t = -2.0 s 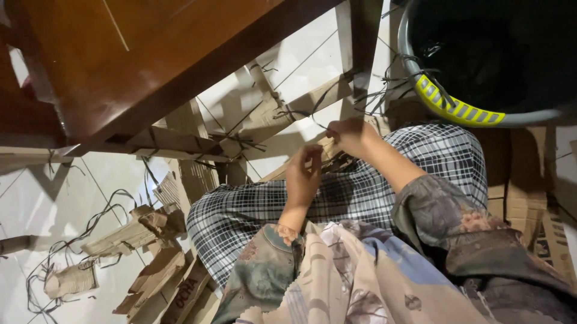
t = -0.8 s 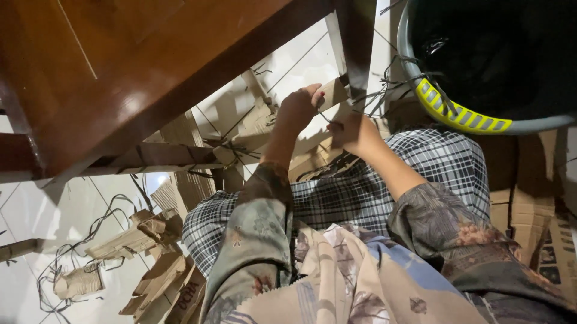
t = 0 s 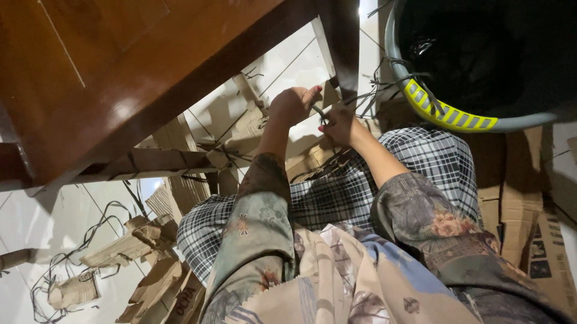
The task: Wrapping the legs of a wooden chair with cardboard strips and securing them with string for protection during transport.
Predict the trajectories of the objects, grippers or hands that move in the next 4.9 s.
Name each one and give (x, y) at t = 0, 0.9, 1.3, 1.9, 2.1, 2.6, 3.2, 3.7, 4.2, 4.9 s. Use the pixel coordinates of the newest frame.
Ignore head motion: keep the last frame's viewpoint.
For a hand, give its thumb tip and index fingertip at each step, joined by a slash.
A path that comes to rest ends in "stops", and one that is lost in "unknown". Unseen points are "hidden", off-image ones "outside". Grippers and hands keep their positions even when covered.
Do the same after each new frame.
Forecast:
black tying string: (320, 112) (329, 110) (326, 109) (324, 118) (321, 118) (315, 101) (314, 101) (309, 104) (313, 98) (314, 104)
left hand: (320, 87)/(309, 108) (314, 109)/(315, 108) (306, 91)/(308, 98) (304, 87)/(309, 91) (318, 100)/(317, 96) (315, 108)/(312, 111) (312, 99)/(304, 103) (307, 97)/(302, 98) (312, 106)/(307, 101) (314, 103)/(308, 98)
right hand: (320, 129)/(321, 121) (334, 113)/(334, 121) (334, 98)/(335, 121) (348, 137)/(339, 138) (335, 131)/(322, 128) (321, 100)/(315, 92) (323, 107)/(321, 100) (311, 115)/(311, 111) (315, 102)/(314, 100) (317, 108)/(323, 108)

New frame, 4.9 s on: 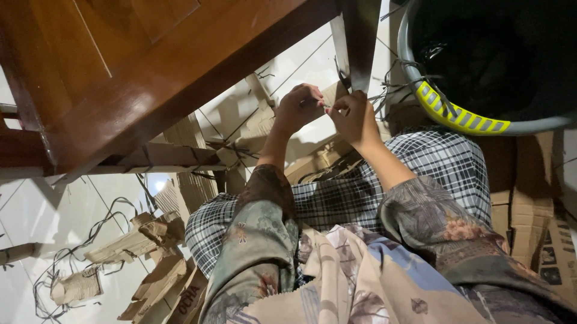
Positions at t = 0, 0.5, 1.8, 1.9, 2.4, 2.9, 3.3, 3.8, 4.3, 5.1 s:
black tying string: (326, 106) (328, 108) (328, 103) (327, 104) (332, 100) (329, 91) (330, 96) (331, 101) (328, 91) (333, 89)
left hand: (326, 105)/(320, 100) (327, 102)/(320, 99) (318, 78)/(316, 84) (318, 81)/(314, 84) (326, 100)/(322, 95) (327, 105)/(324, 101) (327, 104)/(326, 101) (326, 106)/(323, 103) (326, 97)/(325, 99) (327, 102)/(327, 99)
right hand: (329, 110)/(335, 110) (338, 115)/(343, 115) (337, 121)/(338, 135) (336, 121)/(340, 137) (345, 101)/(345, 116) (326, 99)/(314, 76) (331, 104)/(339, 101) (320, 98)/(321, 99) (326, 102)/(331, 95) (326, 91)/(330, 86)

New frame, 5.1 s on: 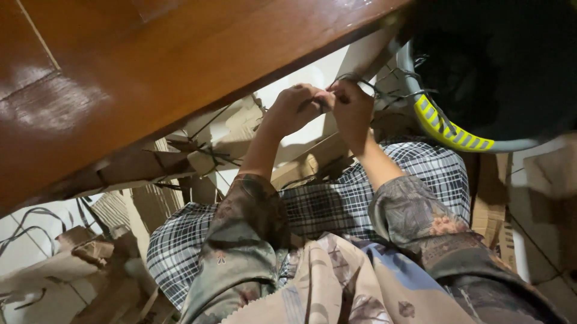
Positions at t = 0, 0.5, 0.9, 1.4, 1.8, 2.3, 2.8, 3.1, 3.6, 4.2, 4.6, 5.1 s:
brown wooden chair: (149, 67) (149, 67) (149, 67) (149, 67) (149, 67) (149, 67) (149, 67) (149, 67) (149, 67) (185, 22) (187, 10) (176, 23)
black tying string: (332, 92) (325, 88) (324, 92) (320, 96) (322, 100) (319, 103) (320, 108) (325, 111) (321, 106) stops
left hand: (328, 107)/(328, 103) (319, 109)/(324, 98) (316, 110)/(314, 80) (310, 102)/(311, 87) (315, 103)/(321, 98) (311, 95)/(311, 92) (306, 88)/(309, 84) (302, 108)/(302, 85) (348, 174)/(364, 166) (309, 160)/(277, 147) (258, 153)/(238, 143) (246, 149)/(225, 133)
right hand: (322, 93)/(327, 87) (326, 96)/(323, 93) (325, 100)/(321, 97) (325, 100)/(321, 94) (325, 100)/(327, 89) (329, 106)/(330, 99) (332, 126)/(329, 129) (336, 150)/(340, 148) (366, 107)/(371, 94) (359, 72)/(360, 53) (357, 70)/(356, 61) (351, 87)/(352, 76)

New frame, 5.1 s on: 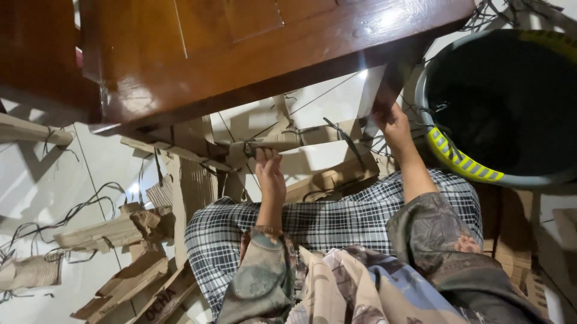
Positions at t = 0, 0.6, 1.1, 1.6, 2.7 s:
brown wooden chair: (252, 50) (222, 47) (213, 57) (210, 69) (206, 19)
left hand: (280, 155)/(265, 142) (250, 148)/(222, 140) (298, 167)/(262, 157) (338, 191)/(301, 172) (371, 209)/(391, 196)
right hand: (370, 112)/(372, 105) (327, 147)/(338, 123) (323, 160)/(331, 131) (318, 166)/(320, 138) (425, 137)/(439, 119)

